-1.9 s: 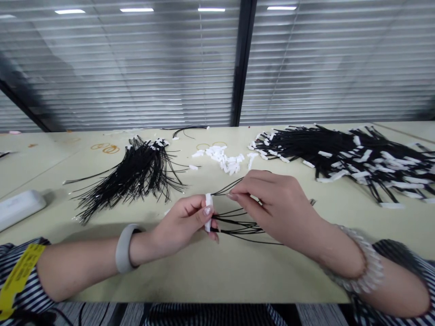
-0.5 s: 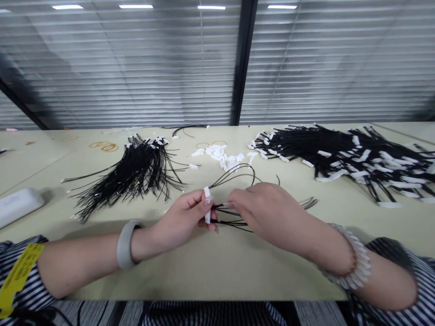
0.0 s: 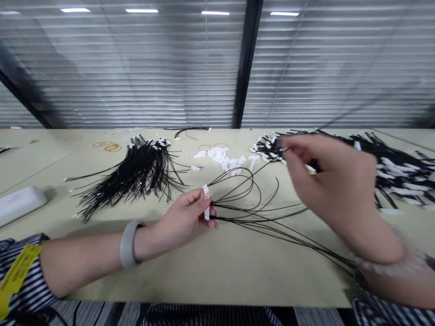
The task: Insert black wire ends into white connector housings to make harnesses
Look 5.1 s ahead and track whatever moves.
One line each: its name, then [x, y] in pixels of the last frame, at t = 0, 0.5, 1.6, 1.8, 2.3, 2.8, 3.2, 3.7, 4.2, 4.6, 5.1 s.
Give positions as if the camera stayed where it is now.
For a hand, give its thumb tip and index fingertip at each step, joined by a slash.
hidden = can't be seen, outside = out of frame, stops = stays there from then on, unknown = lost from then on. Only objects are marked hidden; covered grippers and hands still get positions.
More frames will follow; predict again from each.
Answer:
white connector housing with black wires: [207, 203] [212, 208] [217, 212] [218, 212] [218, 213] [219, 214] [218, 215] [212, 206] [204, 197] [201, 194] [199, 191]
left hand: [214, 194]/[212, 206] [220, 204]/[215, 216] [223, 216]/[216, 227] [223, 215]/[216, 227] [223, 216]/[216, 227] [221, 217]/[217, 229] [224, 218]/[218, 231] [218, 202]/[215, 213] [209, 191]/[207, 200] [207, 189]/[206, 196] [203, 185]/[203, 193]
right hand: [293, 157]/[284, 149] [248, 190]/[237, 191] [238, 193]/[239, 195] [238, 193]/[241, 195] [238, 195]/[241, 198] [236, 193]/[240, 195] [237, 202]/[229, 203] [254, 179]/[246, 174] [261, 198]/[268, 208] [249, 222]/[250, 225] [239, 212]/[244, 226]

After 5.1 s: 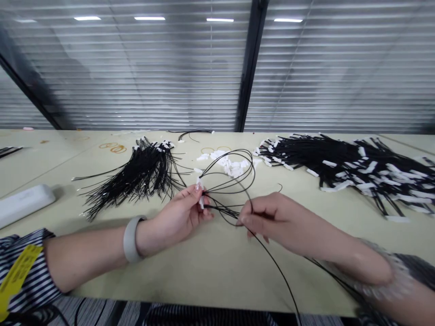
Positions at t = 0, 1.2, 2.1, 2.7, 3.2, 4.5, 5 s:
white connector housing with black wires: [201, 194] [203, 197] [210, 204] [214, 212] [214, 212] [209, 204] [214, 207]
left hand: [205, 188]/[205, 195] [208, 192]/[207, 200] [216, 196]/[215, 208] [220, 209]/[218, 221] [220, 210]/[219, 222] [217, 196]/[216, 207] [220, 202]/[218, 214]
right hand: [241, 215]/[245, 229] [256, 206]/[266, 214] [267, 185]/[261, 173] [241, 196]/[238, 203] [242, 199]/[240, 206] [270, 223]/[267, 234] [253, 192]/[244, 189]

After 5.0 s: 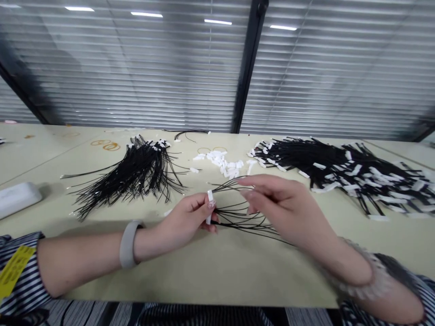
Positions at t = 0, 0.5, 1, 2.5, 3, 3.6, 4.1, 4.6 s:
white connector housing with black wires: [211, 206] [211, 209] [213, 209] [202, 198] [206, 204] [204, 201] [200, 195] [208, 206]
left hand: [217, 202]/[215, 214] [220, 206]/[216, 217] [221, 210]/[215, 223] [207, 193]/[207, 204] [210, 204]/[212, 215] [209, 197]/[210, 208] [205, 188]/[204, 199] [215, 200]/[215, 211]
right hand: [250, 191]/[241, 188] [243, 194]/[257, 210] [243, 194]/[263, 210] [263, 186]/[275, 196] [231, 223]/[228, 229] [241, 197]/[244, 208] [293, 158]/[284, 142] [244, 198]/[240, 204]

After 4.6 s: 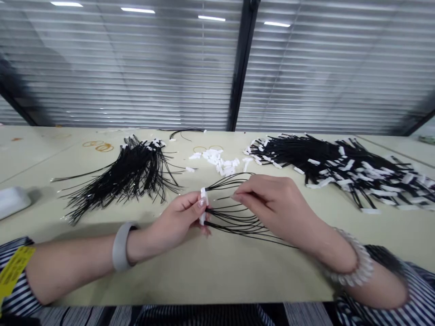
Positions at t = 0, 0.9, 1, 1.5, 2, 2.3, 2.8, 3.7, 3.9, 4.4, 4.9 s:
white connector housing with black wires: [203, 206] [204, 207] [205, 207] [207, 210] [197, 196] [195, 193] [193, 193] [191, 199] [185, 197] [188, 198] [190, 195]
left hand: [210, 199]/[210, 210] [211, 202]/[211, 213] [211, 202]/[211, 213] [214, 206]/[213, 217] [204, 191]/[203, 202] [199, 186]/[200, 199] [199, 185]/[197, 198] [196, 191]/[195, 200] [190, 191]/[191, 202] [192, 196]/[191, 209] [194, 191]/[193, 203]
right hand: [239, 196]/[235, 202] [235, 200]/[234, 208] [235, 201]/[234, 209] [227, 205]/[225, 215] [247, 198]/[241, 191] [243, 194]/[237, 190] [243, 191]/[245, 195] [221, 191]/[223, 192] [222, 193]/[225, 194] [215, 218]/[212, 224] [230, 202]/[232, 210]

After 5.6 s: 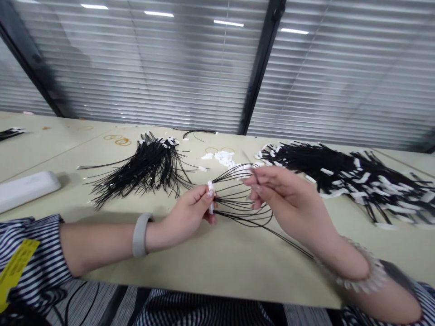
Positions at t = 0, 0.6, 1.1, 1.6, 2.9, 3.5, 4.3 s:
white connector housing with black wires: [211, 197] [213, 198] [213, 198] [216, 200] [220, 205] stops
left hand: [215, 191]/[216, 203] [216, 194]/[217, 205] [216, 194]/[217, 205] [218, 199]/[216, 212] [224, 205]/[219, 218] stops
right hand: [259, 186]/[253, 170] [247, 191]/[253, 204] [247, 191]/[258, 207] [240, 197]/[252, 213] [237, 208]/[231, 212] [239, 209]/[237, 215] [236, 210]/[237, 215]

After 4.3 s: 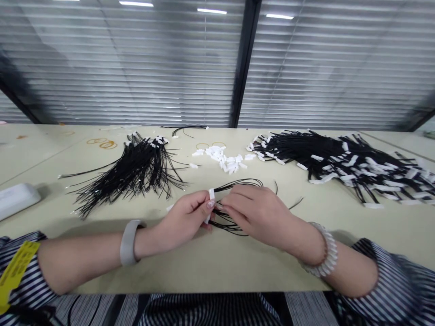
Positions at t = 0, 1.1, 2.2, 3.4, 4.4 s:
white connector housing with black wires: [211, 205] [202, 194] [203, 192] [206, 196] [208, 197]
left hand: [217, 202]/[211, 215] [207, 186]/[207, 197] [207, 187]/[208, 197] [211, 192]/[208, 198] [216, 192]/[211, 199]
right hand: [227, 206]/[229, 211] [262, 163]/[258, 162] [217, 213]/[204, 220] [246, 187]/[235, 184] [241, 193]/[242, 200]

